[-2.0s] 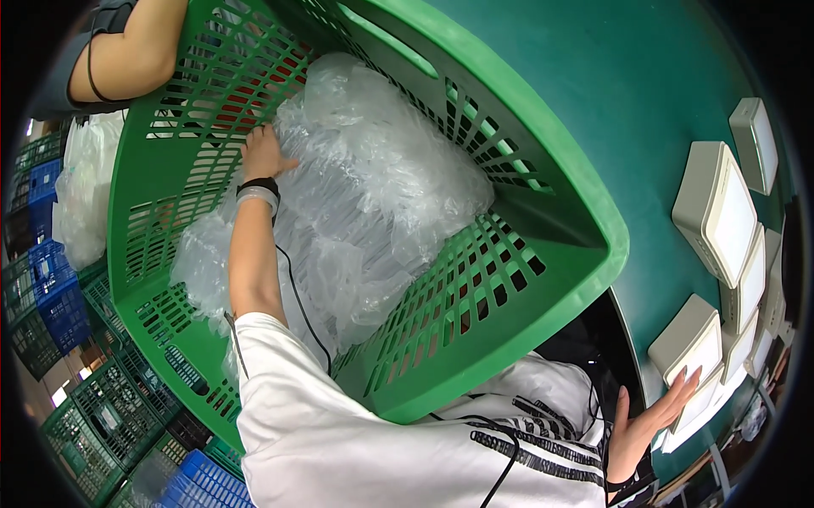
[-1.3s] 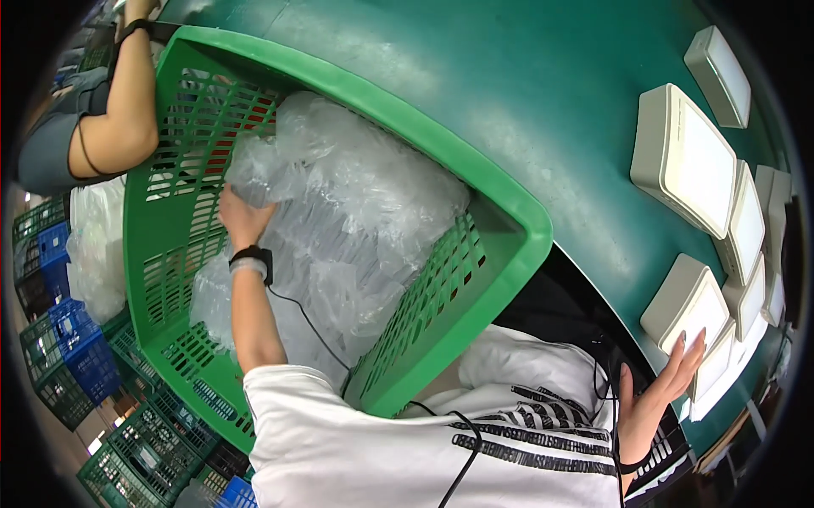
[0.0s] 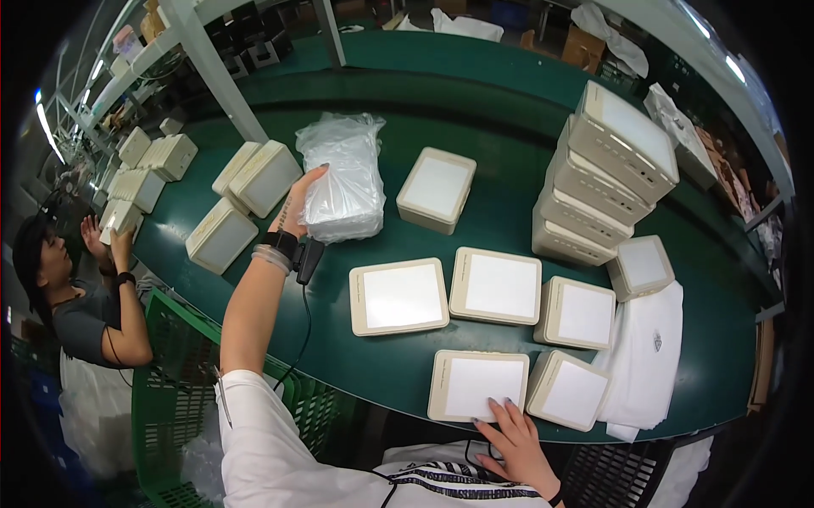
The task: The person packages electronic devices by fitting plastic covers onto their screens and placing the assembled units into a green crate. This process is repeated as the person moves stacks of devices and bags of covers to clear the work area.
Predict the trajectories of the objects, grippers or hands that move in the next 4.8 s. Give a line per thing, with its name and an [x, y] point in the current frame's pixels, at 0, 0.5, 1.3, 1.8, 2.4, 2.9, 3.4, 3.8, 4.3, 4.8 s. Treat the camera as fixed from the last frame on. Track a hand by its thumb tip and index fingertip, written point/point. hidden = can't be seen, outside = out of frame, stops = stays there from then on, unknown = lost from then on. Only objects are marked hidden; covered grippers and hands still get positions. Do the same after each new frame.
stack of bagged clear covers: [342, 178] [308, 194] [255, 251] [285, 211] [534, 136] [499, 181] [549, 237] stops
beige device with screen: [436, 188] [436, 188] [417, 186] [393, 192] stops
thin clear plastic bag: hidden hidden hidden hidden hidden hidden hidden hidden [454, 149] [465, 325]
clear plastic screen cover: hidden hidden hidden hidden hidden hidden hidden hidden [451, 155] [459, 337]
clear plastic screen cover: hidden hidden hidden hidden hidden hidden hidden hidden [451, 155] [459, 337]
left hand: [322, 165]/[339, 167] [296, 177]/[329, 169] [265, 240]/[295, 218] [280, 192]/[321, 180] [443, 129]/[469, 132] [470, 152]/[483, 160] [495, 177]/[458, 145] [511, 225]/[469, 173] [442, 165]/[429, 149] [345, 358]/[433, 344]
right hand: [477, 460]/[478, 425] [524, 442]/[514, 410] [421, 220]/[412, 155] [605, 410]/[598, 277] [630, 416]/[632, 374] [502, 405]/[483, 379] [556, 452]/[548, 432] [542, 481]/[536, 463] [529, 481]/[524, 463] [532, 476]/[539, 391]

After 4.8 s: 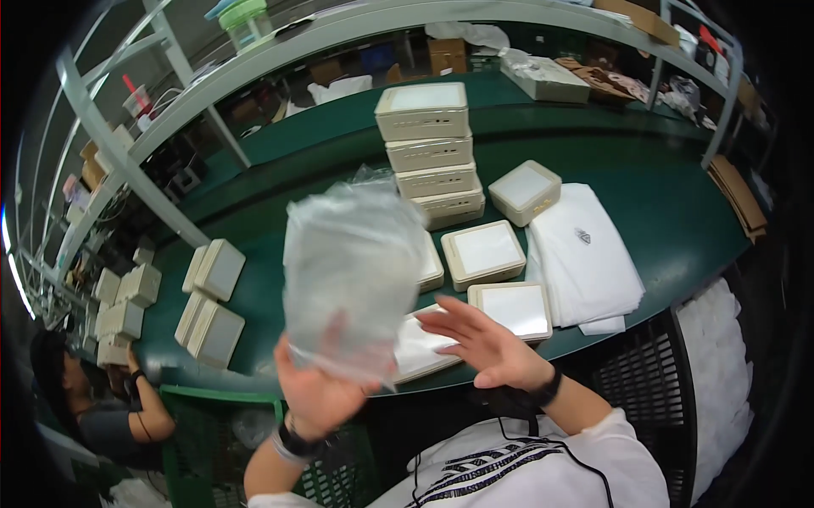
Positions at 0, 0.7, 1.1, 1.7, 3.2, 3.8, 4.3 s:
thin clear plastic bag: [352, 282] [397, 359] [381, 387] [390, 348] hidden hidden hidden
clear plastic screen cover: [352, 292] [408, 324] [408, 338] [479, 319] [441, 404] [482, 251] [480, 252]
clear plastic screen cover: [352, 292] [407, 324] [408, 337] [476, 319] [432, 406] [395, 326] [414, 322]
left hand: [281, 332]/[338, 305] [366, 385]/[379, 358] [373, 390]/[387, 369] [324, 379]/[323, 366] [429, 463]/[409, 366] [421, 343]/[407, 264] [444, 324]/[434, 267]
right hand: [474, 378]/[443, 310] [401, 456]/[362, 388] [402, 435]/[374, 355] [505, 321]/[503, 289] [477, 440]/[459, 368] [518, 268]/[496, 216] [511, 274]/[483, 216]

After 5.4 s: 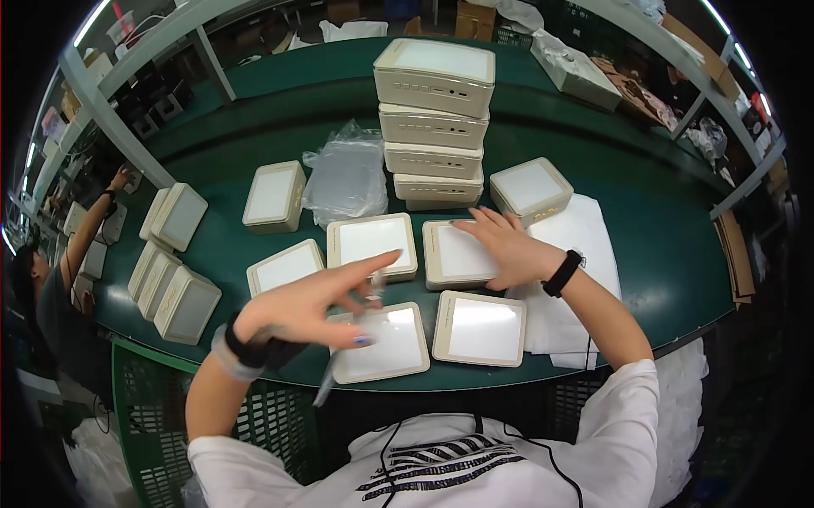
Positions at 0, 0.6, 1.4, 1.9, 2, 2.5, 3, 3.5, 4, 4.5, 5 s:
beige device with screen: [463, 253] [301, 184] [260, 197] stops
beige device with screen: [371, 244] [371, 244] [371, 244] [371, 244] [367, 250] [370, 250] [372, 251] [373, 248] [340, 235] [253, 164] [242, 178]
clear plastic screen cover: [463, 250] [299, 177] [254, 188] [254, 188] [254, 188] [254, 188] [254, 188] [254, 188] [254, 188] hidden hidden
clear plastic screen cover: [350, 337] [266, 383] [316, 349] [367, 246] [367, 246] [370, 246] [371, 247] [372, 246] [337, 235] [249, 158] [235, 171]
left hand: [374, 344]/[392, 255] [210, 359]/[303, 300] [271, 320]/[310, 309] [343, 283]/[316, 242] [344, 282]/[321, 244] [345, 283]/[326, 249] [333, 290]/[326, 228] [333, 290]/[329, 231] [274, 246]/[296, 225] [235, 184]/[234, 190] [373, 212]/[338, 170]
right hand: [493, 283]/[465, 226] [290, 204]/[325, 143] [363, 377]/[347, 326] [404, 231]/[401, 228] [405, 231]/[404, 224] [398, 272]/[391, 203] [405, 283]/[391, 209] [410, 278]/[395, 208] [399, 257]/[348, 156] [373, 297]/[347, 237] [404, 363]/[374, 325]

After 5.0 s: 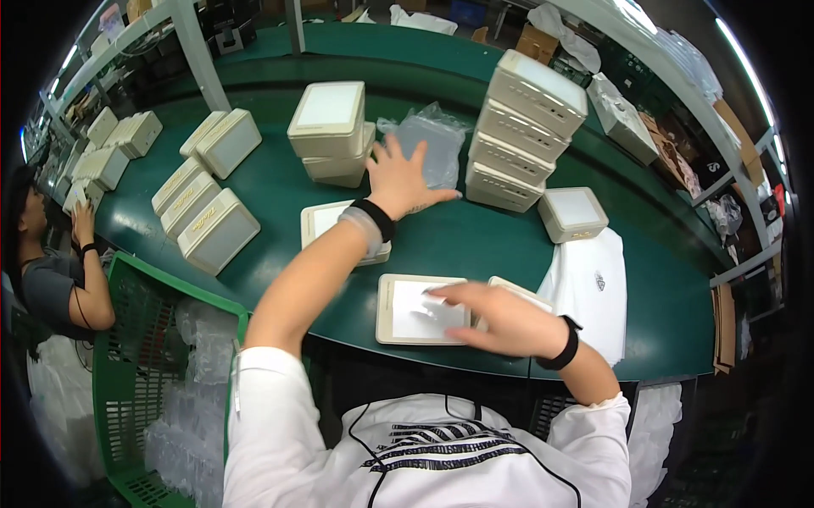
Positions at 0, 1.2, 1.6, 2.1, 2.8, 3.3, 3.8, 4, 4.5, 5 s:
beige device with screen: [519, 295] [519, 295] [519, 295] [519, 295] [519, 295] [519, 295] [519, 295] [518, 318] [520, 311] [511, 318]
thin clear plastic bag: hidden [533, 269] [457, 260] [133, 345] hidden hidden hidden hidden hidden hidden
clear plastic screen cover: hidden [517, 282] [508, 261] [500, 260] [469, 323] [520, 329] [513, 319] stops
clear plastic screen cover: hidden [503, 277] [497, 257] [493, 258] [449, 325] [394, 306] [427, 330] [428, 331] [423, 336] [423, 376]
left hand: [441, 188]/[419, 141] [446, 333]/[471, 321] [398, 322]/[413, 307] [113, 344]/[107, 335] [431, 399]/[436, 259] [438, 384]/[429, 232] [447, 382]/[481, 295] [450, 383]/[477, 297] [457, 391]/[472, 305] [415, 424]/[457, 320]
right hand: [459, 329]/[439, 287] [528, 369]/[471, 248] [586, 292]/[561, 239] [566, 273]/[548, 248] [515, 372]/[522, 296] [520, 378]/[547, 316] [516, 372]/[544, 296] [519, 374]/[548, 297] [523, 368]/[547, 292] [530, 360]/[528, 298]

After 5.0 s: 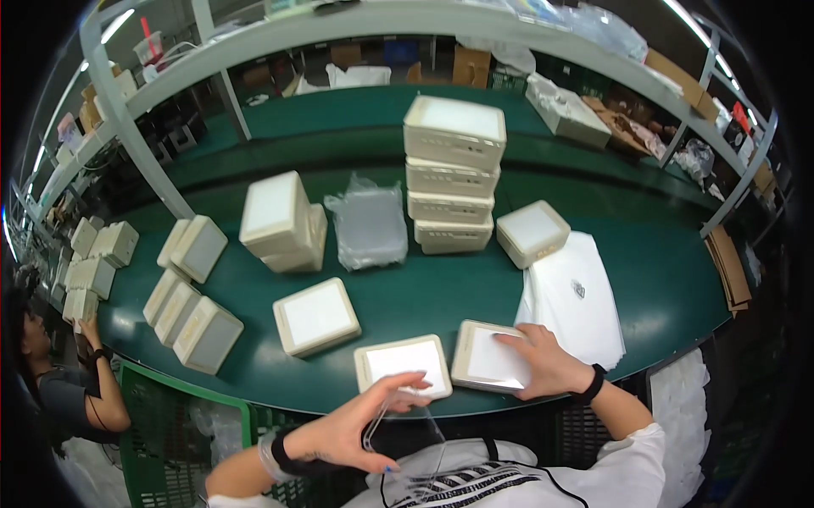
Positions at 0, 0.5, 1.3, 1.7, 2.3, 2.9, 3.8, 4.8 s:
beige device with screen: [493, 357] [274, 188] hidden hidden hidden hidden hidden hidden
beige device with screen: [403, 368] [403, 368] [403, 368] [403, 368] [408, 372] [313, 223] [260, 169] [260, 169]
beige device with screen: [317, 317] [317, 317] [317, 317] [317, 317] [317, 317] [317, 317] [343, 322] [453, 343]
clear plastic screen cover: [496, 356] [276, 175] hidden hidden hidden hidden hidden hidden
clear plastic screen cover: [404, 434] [359, 425] [414, 368] [404, 371] [406, 369] [313, 209] [254, 159] [254, 159]
left hand: [400, 477]/[424, 380] [354, 445]/[340, 371] [335, 398]/[337, 375] [380, 416]/[367, 346] [379, 418]/[372, 346] [293, 322]/[242, 270] [218, 348]/[192, 313] [378, 231]/[342, 207]
right hand: [525, 389]/[506, 333] [276, 209]/[300, 168] [448, 375]/[455, 338] [447, 376]/[461, 318] [448, 408]/[438, 324] [351, 285]/[361, 193] [367, 342]/[326, 289] [481, 382]/[495, 318]

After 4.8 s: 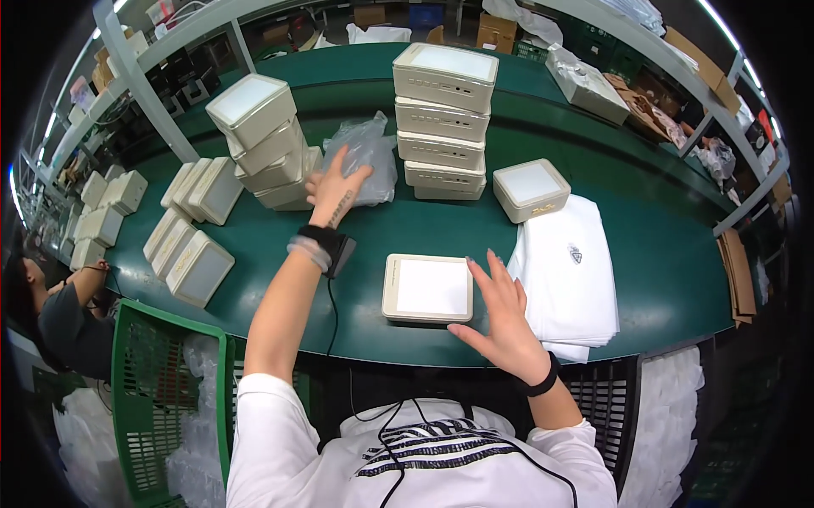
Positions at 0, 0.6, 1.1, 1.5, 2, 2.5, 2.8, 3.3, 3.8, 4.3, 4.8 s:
thin clear plastic bag: [360, 150] [465, 283] [394, 323] [162, 410] [216, 441] stops
clear plastic screen cover: hidden [457, 283] [439, 278] [448, 265] [439, 285] [397, 346] [402, 352] [413, 351] [417, 341] [432, 294] [430, 287]
clear plastic screen cover: hidden [457, 283] [439, 278] [448, 265] [439, 285] [395, 349] [396, 359] [374, 366] [341, 363] [348, 357] [362, 335]
left hand: [370, 173]/[337, 150] [388, 308]/[444, 313] [372, 347]/[379, 340] [136, 432]/[121, 421] [146, 418]/[123, 398] [399, 422]/[327, 312] [389, 428]/[324, 310] [388, 426]/[346, 313] [362, 419]/[310, 298] [364, 413]/[346, 294] [377, 374]/[382, 283]
right hand: [457, 332]/[476, 264] [515, 314]/[472, 205] [485, 285]/[472, 246] [505, 269]/[496, 248] [501, 287]/[489, 266] [463, 361]/[487, 276] [452, 404]/[479, 274] [457, 400]/[439, 341] [460, 391]/[479, 330] [460, 336]/[475, 282] [460, 324]/[465, 264]

